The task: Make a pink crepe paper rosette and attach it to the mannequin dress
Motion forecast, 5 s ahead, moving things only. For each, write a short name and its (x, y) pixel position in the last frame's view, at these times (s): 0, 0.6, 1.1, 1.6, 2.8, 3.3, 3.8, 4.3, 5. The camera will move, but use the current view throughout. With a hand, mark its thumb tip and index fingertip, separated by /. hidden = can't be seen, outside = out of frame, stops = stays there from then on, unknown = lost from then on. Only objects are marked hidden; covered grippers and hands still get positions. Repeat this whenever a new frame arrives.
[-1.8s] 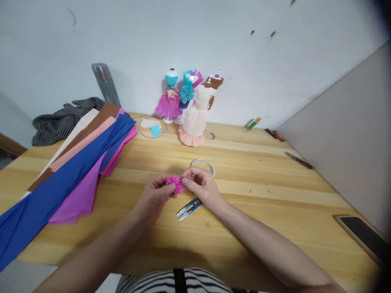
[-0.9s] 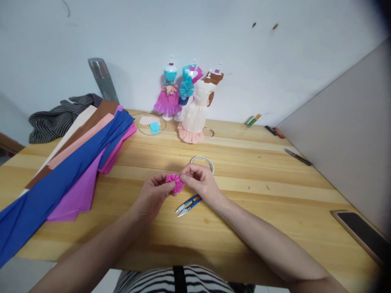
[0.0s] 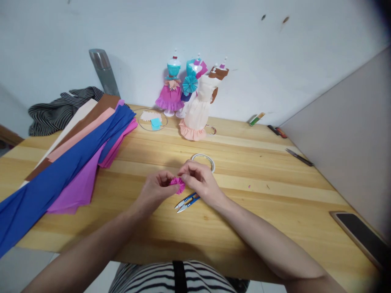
pink crepe paper rosette: (178, 184) (176, 182) (175, 182) (172, 177) (175, 183) (176, 183) (177, 183) (176, 183) (174, 184)
blue-handled thread snips: (188, 202) (188, 202) (188, 202) (188, 202) (189, 181) (189, 181) (189, 181) stops
left hand: (186, 188)/(177, 186) (182, 185)/(178, 185) (175, 174)/(176, 179) (177, 177)/(176, 177) (181, 186)/(176, 186) (183, 187)/(176, 188) (183, 187)/(177, 188) (183, 188)/(178, 186) (175, 175)/(176, 173)
right hand: (179, 177)/(180, 180) (175, 183)/(175, 180) (174, 179)/(178, 180) (180, 186)/(180, 179) (189, 182)/(181, 184) (189, 182)/(182, 186) (187, 181)/(183, 187) (190, 179)/(186, 184) (175, 185)/(182, 189)

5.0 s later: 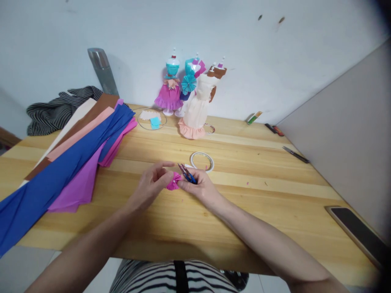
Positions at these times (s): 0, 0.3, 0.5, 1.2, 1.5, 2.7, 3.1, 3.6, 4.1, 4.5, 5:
pink crepe paper rosette: (174, 181) (179, 172) (176, 175) (175, 178) (172, 174) (173, 178) stops
left hand: (175, 172)/(177, 171) (175, 172)/(177, 177) (177, 173)/(176, 179) (176, 173)/(179, 175) (182, 182)/(180, 175) (180, 180)/(177, 180) (181, 182)/(179, 182) (182, 183)/(177, 183) (182, 182)/(175, 183) (181, 183)/(175, 183) (179, 180)/(176, 181)
right hand: (175, 182)/(183, 186) (179, 174)/(180, 178) (181, 175)/(180, 178) (179, 175)/(183, 181) (179, 176)/(181, 182) (188, 169)/(185, 181) (185, 173)/(192, 188) (184, 174)/(191, 190) (181, 175)/(184, 188) (182, 175)/(190, 189) (185, 172)/(184, 187)

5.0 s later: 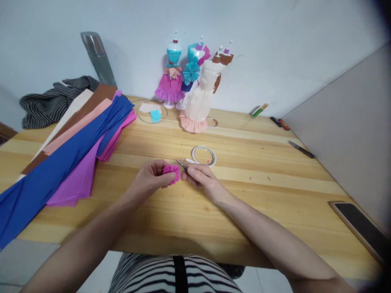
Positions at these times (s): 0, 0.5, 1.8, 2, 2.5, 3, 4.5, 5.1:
right hand: (186, 167)/(185, 181) (184, 170)/(182, 184) (182, 172)/(188, 185) (183, 172)/(189, 185) (183, 172)/(187, 186) (181, 173)/(187, 187) unknown

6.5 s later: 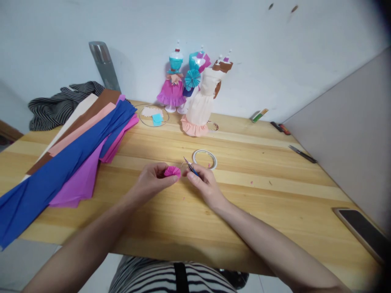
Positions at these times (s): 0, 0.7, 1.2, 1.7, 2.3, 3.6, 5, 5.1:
blue-handled thread snips: (192, 168) (199, 167) (198, 167) (187, 169) (186, 173) (197, 163) (185, 185) (185, 185)
left hand: (183, 178)/(175, 181) (185, 184)/(187, 173) (176, 180)/(161, 189) (167, 168)/(164, 176) (173, 167)/(171, 167) (176, 158)/(165, 173) (168, 187)/(165, 193) (169, 187)/(165, 194)
right hand: (187, 173)/(187, 181) (186, 171)/(189, 177) (191, 168)/(187, 171) (189, 173)/(186, 166) (188, 177)/(186, 171) (200, 166)/(198, 163) (187, 187)/(192, 185) (186, 188)/(191, 186)

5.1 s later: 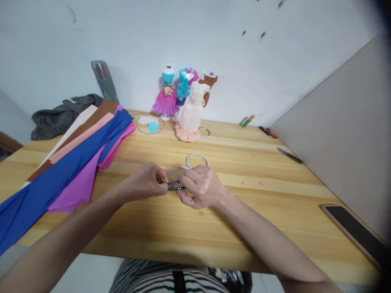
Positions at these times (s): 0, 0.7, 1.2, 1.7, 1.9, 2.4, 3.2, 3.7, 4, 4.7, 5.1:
pink crepe paper rosette: hidden (162, 175) (160, 176) (172, 152) (178, 146) (184, 145) (182, 151) (185, 149) (182, 149) stops
blue-handled thread snips: (177, 186) (196, 160) (169, 167) (190, 147) (199, 145) (204, 141) (202, 143) (206, 140) (202, 140) stops
left hand: (162, 188)/(159, 194) (160, 176)/(152, 184) (160, 164)/(156, 168) (169, 154)/(173, 152) (181, 144)/(182, 145) (188, 147)/(188, 144) (191, 155)/(186, 151) (187, 150)/(186, 143) (188, 149)/(186, 150) (189, 152)/(187, 144) (186, 149)/(185, 146)
right hand: (178, 187)/(183, 187) (188, 163)/(192, 169) (164, 171)/(171, 176) (178, 148)/(180, 156) (185, 145)/(186, 151) (189, 144)/(192, 151) (188, 147)/(187, 145) (190, 144)/(194, 150) (188, 146)/(192, 152) stops

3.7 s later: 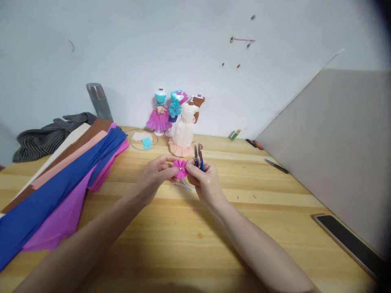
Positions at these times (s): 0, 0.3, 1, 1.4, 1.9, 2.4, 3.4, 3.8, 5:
pink crepe paper rosette: (180, 169) (177, 169) (177, 168) (176, 168) (170, 161) (177, 173) (174, 171) (178, 167) (172, 168)
blue-handled thread snips: (199, 160) (195, 160) (195, 161) (193, 160) (195, 163) (198, 163) (191, 166) (199, 163) (196, 167)
left hand: (182, 170)/(181, 162) (183, 170)/(181, 170) (184, 172)/(182, 164) (181, 169)/(180, 166) (176, 162)/(175, 159) (184, 176)/(180, 171) (179, 169)/(172, 169) (170, 155)/(174, 163) (180, 170)/(177, 169)
right hand: (184, 164)/(188, 170) (182, 167)/(186, 172) (182, 166)/(185, 171) (183, 165)/(186, 171) (197, 157)/(186, 165) (186, 164)/(185, 163) (176, 168)/(181, 174) (183, 164)/(186, 170) (180, 169)/(183, 174)

